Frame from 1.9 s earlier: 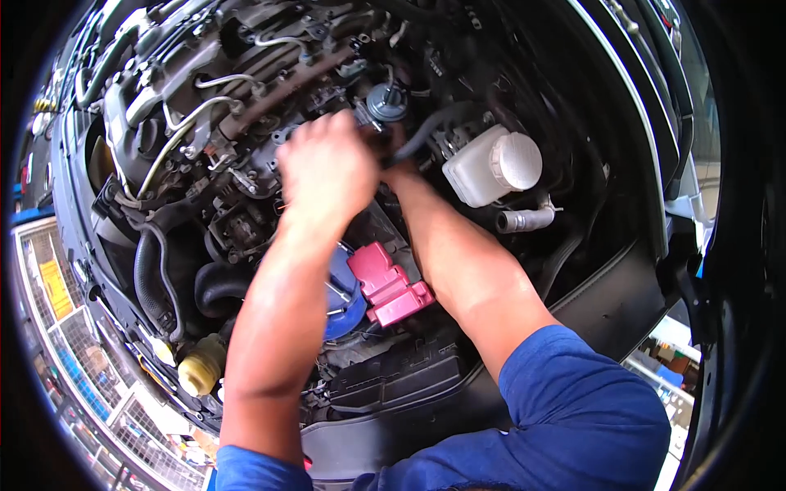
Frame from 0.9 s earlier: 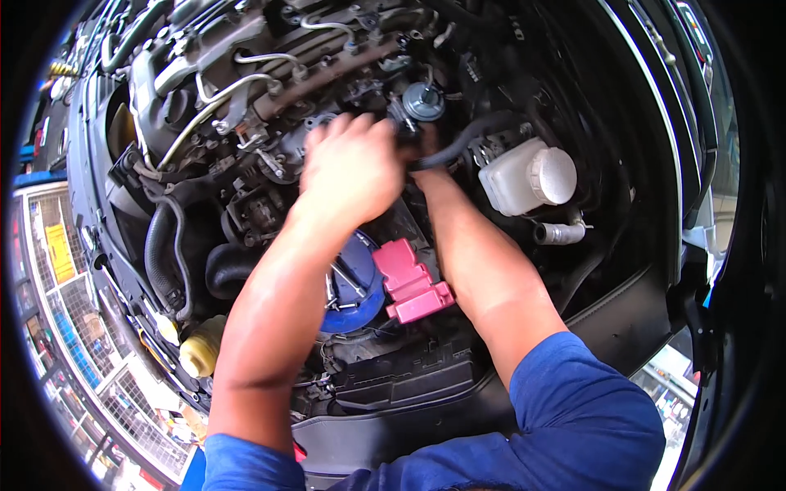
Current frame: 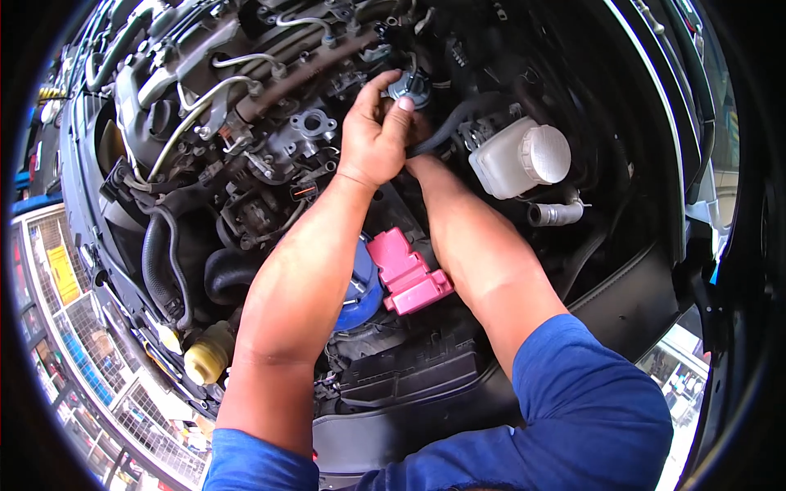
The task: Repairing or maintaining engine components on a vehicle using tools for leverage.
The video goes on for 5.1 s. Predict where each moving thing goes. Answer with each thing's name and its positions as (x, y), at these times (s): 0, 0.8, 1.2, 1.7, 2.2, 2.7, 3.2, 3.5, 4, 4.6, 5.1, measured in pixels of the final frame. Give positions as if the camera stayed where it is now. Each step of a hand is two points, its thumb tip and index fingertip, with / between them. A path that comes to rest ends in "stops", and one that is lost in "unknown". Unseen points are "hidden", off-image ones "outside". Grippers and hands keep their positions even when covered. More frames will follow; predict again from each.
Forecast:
ratchet wrench with black handle: hidden (386, 134) (382, 134) (409, 125) (412, 116) (424, 98) (408, 130) (422, 108) (394, 140) (426, 115) (409, 129)
left hand: (407, 99)/(403, 78) (389, 139)/(373, 126) (388, 138)/(357, 126) (283, 328)/(260, 301) (239, 380)/(220, 371) (240, 394)/(223, 389) (238, 391)/(227, 387) (238, 391)/(227, 386) (237, 392)/(225, 387) (241, 388)/(227, 384) (195, 388)/(183, 386)
right hand: (383, 122)/(386, 105) (401, 126)/(397, 120) (415, 112)/(409, 113) (422, 99)/(415, 103) (416, 99)/(415, 94) (427, 88)/(421, 92) (410, 98)/(412, 103) (423, 90)/(420, 95) (402, 113)/(410, 99) (426, 96)/(423, 99) (409, 109)/(431, 98)

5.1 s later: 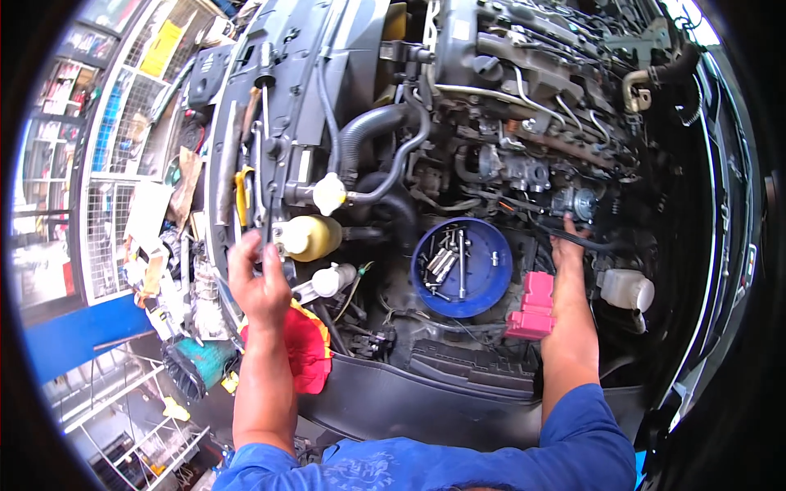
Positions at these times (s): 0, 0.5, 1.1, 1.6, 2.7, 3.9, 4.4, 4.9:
rusty metal pipe: (227, 164) (219, 169) (297, 197) (535, 217) (598, 214) (660, 226) (564, 218) (607, 211)
left hand: (267, 248)/(254, 236) (231, 165)/(215, 149) (301, 198)/(284, 147) (529, 230)/(529, 197) (612, 226)/(592, 211) (658, 236)/(659, 221) (543, 223)/(531, 205) (599, 219)/(602, 207)
right hand: (566, 212)/(578, 215) (576, 218)/(579, 213) (568, 216)/(577, 213) (564, 214)/(575, 211) (582, 214)/(573, 211) (585, 204)/(581, 192) (576, 217)/(568, 217) (581, 212)/(577, 210)

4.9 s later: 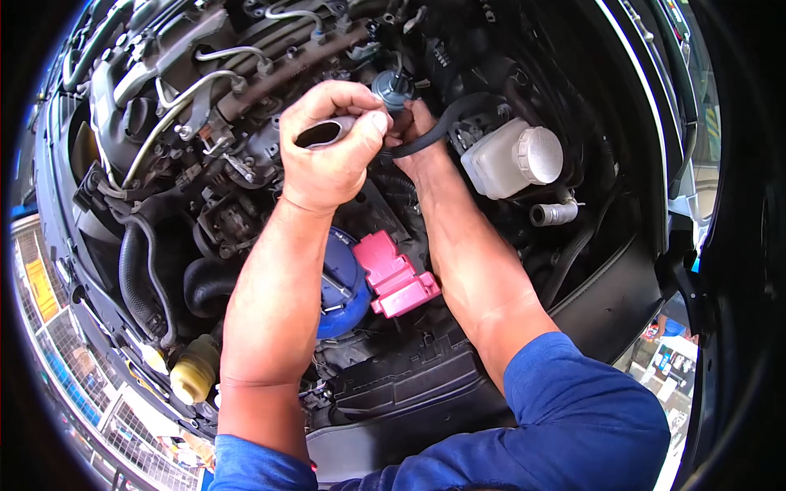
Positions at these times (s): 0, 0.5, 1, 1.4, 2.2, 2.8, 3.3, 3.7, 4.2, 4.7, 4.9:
rusty metal pipe: (344, 128) (415, 80) (353, 133) (174, 305) (350, 351) (373, 329) stops
ratchet wrench with black handle: hidden hidden hidden (412, 113) (423, 173) (438, 213) (375, 296) (375, 293) (378, 291) (384, 324) (388, 322)
chrome socket: hidden hidden hidden hidden hidden hidden hidden hidden (315, 259) (310, 304) (316, 314)
left hand: (384, 120)/(377, 99) (463, 89)/(455, 80) (385, 137)/(375, 121) (78, 321)/(65, 274) (398, 388)/(398, 375) (314, 295)/(307, 288) (308, 260)/(306, 252) (313, 266)/(310, 257) (313, 276)/(303, 253) (307, 309)/(291, 281) (311, 315)/(296, 282)
right hand: (408, 98)/(401, 101) (426, 69)/(403, 60) (405, 85)/(395, 85) (406, 103)/(398, 98) (401, 151)/(400, 147) (428, 224)/(398, 166) (384, 307)/(331, 264) (387, 306)/(331, 262) (387, 301)/(330, 246) (377, 327)/(322, 275) (383, 332)/(328, 281)

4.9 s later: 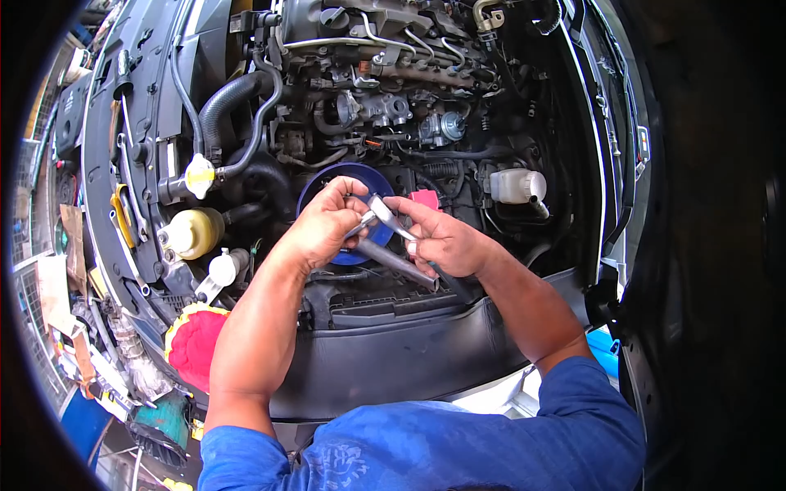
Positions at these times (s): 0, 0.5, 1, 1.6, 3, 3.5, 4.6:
ratchet wrench with black handle: (419, 243) (409, 240) (414, 236) (463, 191) (430, 159) (430, 161) hidden
chrome socket: (366, 220) (357, 199) (363, 199) (418, 157) hidden hidden hidden
left hand: (361, 219)/(366, 190) (351, 190)/(347, 180) (359, 190)/(354, 190) (367, 205)/(352, 175) (361, 218)/(348, 183) (361, 219)/(349, 184) (374, 224)/(361, 189)
right hand: (414, 248)/(387, 201) (407, 246)/(397, 199) (430, 282)/(413, 242) (468, 216)/(468, 194) (435, 154)/(434, 151) (442, 151)/(440, 151) (424, 152)/(429, 155)

